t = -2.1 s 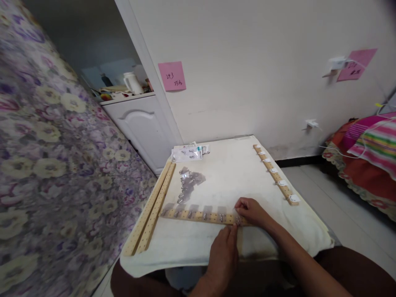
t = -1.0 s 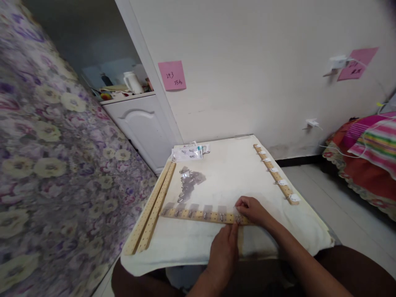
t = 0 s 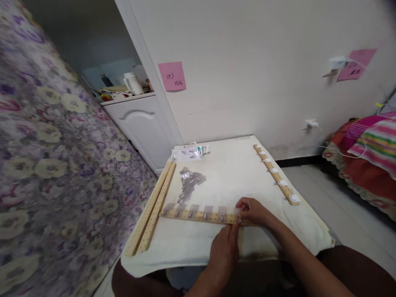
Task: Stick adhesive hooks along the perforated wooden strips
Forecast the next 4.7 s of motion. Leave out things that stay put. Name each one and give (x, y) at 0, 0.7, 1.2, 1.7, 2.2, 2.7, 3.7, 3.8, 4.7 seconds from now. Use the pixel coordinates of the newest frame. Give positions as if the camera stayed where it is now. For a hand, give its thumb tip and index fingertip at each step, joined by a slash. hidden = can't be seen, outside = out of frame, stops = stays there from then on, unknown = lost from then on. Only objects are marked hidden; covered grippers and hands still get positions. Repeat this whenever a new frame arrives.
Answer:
clear adhesive hook: hidden hidden hidden hidden (186, 194) (234, 197) (254, 217) (254, 217) (211, 191)
left hand: (231, 244)/(238, 223) (231, 247)/(238, 225) (183, 204)/(186, 203) (181, 200)/(177, 201) (186, 194)/(188, 197) (231, 199)/(228, 204) (249, 247)/(256, 236) (248, 247)/(255, 235) (248, 254)/(252, 251)
right hand: (240, 217)/(238, 209) (241, 209)/(240, 208) (248, 201)/(247, 201) (248, 200)/(247, 201) (249, 199)/(247, 199) (245, 196)/(242, 194) (252, 208)/(252, 209) (252, 205)/(253, 207) (222, 188)/(219, 186)

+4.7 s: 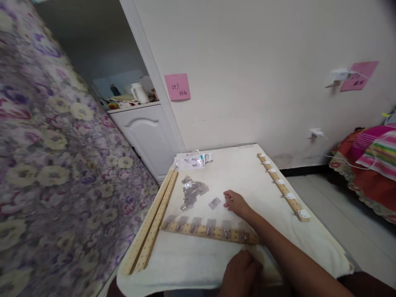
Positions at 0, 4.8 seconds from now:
wooden strip with clear hooks: (209, 232) (256, 180)
right hand: (226, 199)/(223, 197) (273, 213)/(274, 210)

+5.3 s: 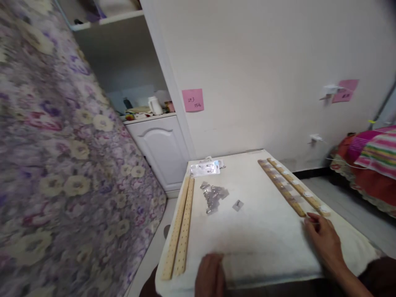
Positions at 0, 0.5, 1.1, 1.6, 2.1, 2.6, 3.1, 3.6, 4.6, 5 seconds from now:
bare perforated wooden strip: (186, 220) (188, 216) (195, 219) (229, 207) (238, 236) (250, 240) (249, 236) (247, 234) (251, 239) (251, 239)
clear adhesive hook: (238, 205) (238, 205) (238, 205) (238, 205) (238, 205) (238, 205) (238, 205) (238, 205) (236, 206) (224, 225)
left hand: (219, 269)/(223, 259) (183, 261)/(182, 250) (203, 249)/(200, 247) unknown
right hand: (307, 220)/(309, 214) (307, 220)/(307, 216) (304, 220)/(303, 215) (247, 262)/(241, 229) (288, 266)/(265, 250) (282, 241)/(265, 234) (280, 236)/(266, 229) (279, 235)/(266, 228) (242, 203)/(238, 204) (232, 226)/(229, 227)

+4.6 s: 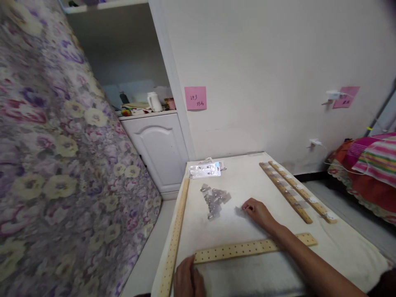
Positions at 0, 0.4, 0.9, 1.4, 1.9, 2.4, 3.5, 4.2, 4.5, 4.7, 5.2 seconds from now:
clear adhesive hook: (240, 211) (230, 235) (225, 272) (226, 276) (224, 280) (220, 282) (190, 259) (191, 255) (191, 255) (191, 256) (188, 258)
left hand: (195, 271)/(193, 258) (218, 272)/(214, 260) (228, 277)/(231, 278) (227, 276)/(230, 290) (221, 273)/(224, 283) (217, 275)/(217, 282) (197, 285)/(201, 270) (196, 286)/(201, 266) (197, 286)/(202, 267) (196, 287)/(202, 267) (195, 289)/(202, 267)
right hand: (247, 209)/(243, 210) (240, 235)/(236, 236) (235, 263)/(229, 266) (231, 273)/(219, 264) (233, 273)/(230, 270) (228, 273)/(221, 266) (203, 246)/(197, 248) (204, 245)/(198, 247) (205, 245)/(198, 247) (205, 247)/(198, 247) (204, 252)/(198, 248)

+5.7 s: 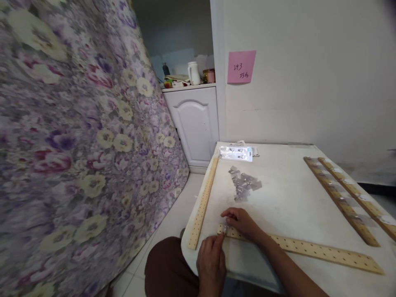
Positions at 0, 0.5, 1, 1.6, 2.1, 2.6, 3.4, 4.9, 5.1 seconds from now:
bare perforated wooden strip: (293, 246) (293, 246) (293, 246) (293, 246) (293, 246) (293, 246) (281, 237) stops
clear adhesive hook: (224, 227) (224, 226) (224, 226) (224, 226) (224, 227) (218, 209) stops
right hand: (228, 221)/(222, 217) (228, 221)/(222, 218) (227, 225)/(222, 218) (228, 225)/(222, 217) (227, 227)/(223, 216) (248, 228)/(245, 220) (262, 234)/(257, 227) (246, 199)/(245, 194) (247, 199)/(246, 194)

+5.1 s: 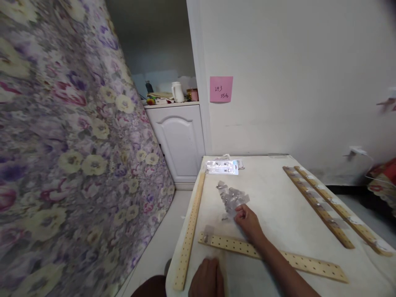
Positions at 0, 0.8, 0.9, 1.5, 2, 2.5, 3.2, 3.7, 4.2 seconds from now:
clear adhesive hook: (235, 210) (257, 219) (255, 218) (247, 250) (238, 263) (223, 244) (224, 239) stops
right hand: (238, 218)/(236, 212) (264, 225)/(262, 214) (264, 227)/(262, 214) (256, 252)/(250, 237) (243, 258)/(241, 250) (228, 235)/(224, 234) stops

